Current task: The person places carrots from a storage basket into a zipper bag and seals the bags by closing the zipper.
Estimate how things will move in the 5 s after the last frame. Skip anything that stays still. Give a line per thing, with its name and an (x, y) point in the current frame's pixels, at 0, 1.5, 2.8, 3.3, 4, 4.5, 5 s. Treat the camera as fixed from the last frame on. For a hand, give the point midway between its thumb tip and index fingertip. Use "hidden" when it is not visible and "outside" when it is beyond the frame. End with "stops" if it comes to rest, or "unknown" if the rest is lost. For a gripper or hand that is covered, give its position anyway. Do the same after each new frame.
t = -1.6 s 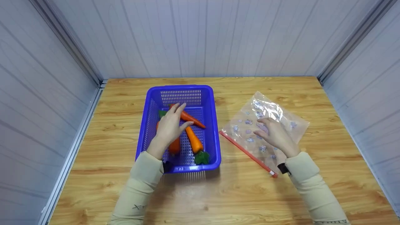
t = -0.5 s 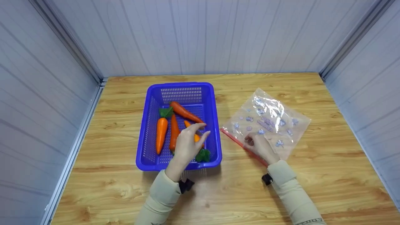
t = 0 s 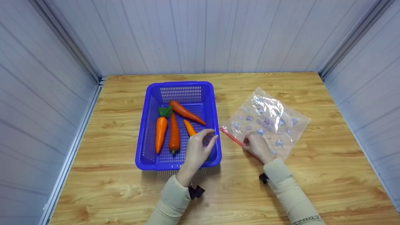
clear zipper bag with red zipper: (265, 126) (258, 126) (246, 128) (247, 133) (258, 127) (255, 135) (259, 132)
left hand: (214, 133) (245, 139) (241, 138) (231, 134) (224, 129) (231, 131) (229, 132)
right hand: (242, 144) (250, 136) (244, 141) (261, 135) (285, 132) (272, 136) (266, 135)

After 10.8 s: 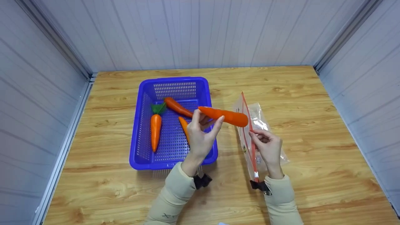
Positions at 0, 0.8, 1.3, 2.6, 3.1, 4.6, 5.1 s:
clear zipper bag with red zipper: hidden (252, 134) (252, 132) (257, 122) (266, 116) (261, 121) (264, 125)
dark orange carrot with short stem: hidden (230, 120) (236, 122) (256, 129) (259, 123) (263, 126) (261, 130)

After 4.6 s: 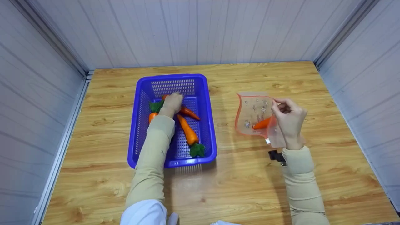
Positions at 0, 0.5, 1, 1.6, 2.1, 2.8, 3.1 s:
left hand: (179, 101) (174, 100) (165, 101) (160, 102) (165, 100) stops
right hand: (272, 99) (265, 108) stops

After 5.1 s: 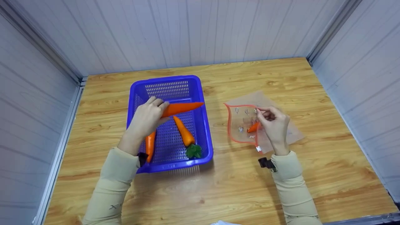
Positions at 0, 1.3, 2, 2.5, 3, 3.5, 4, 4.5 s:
dark orange carrot with short stem: (178, 108) (227, 127) (242, 130) (248, 129) (251, 127) (250, 122) (250, 124) (248, 126)
left hand: (168, 111) (217, 131) (235, 133) (244, 130) (246, 129) (244, 125) (245, 131) (236, 129)

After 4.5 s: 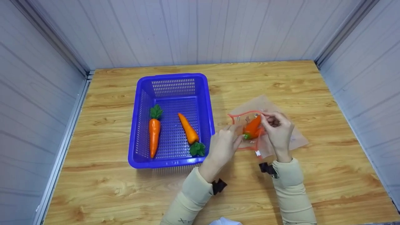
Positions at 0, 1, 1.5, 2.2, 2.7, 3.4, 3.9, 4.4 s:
light orange carrot with green leaves: (191, 133) (191, 133) (191, 133) (191, 133) (191, 133) (188, 132) (188, 121) (191, 110)
left hand: (242, 129) (210, 100) (189, 102) (179, 111) (181, 115) (179, 110) (183, 100) (183, 94)

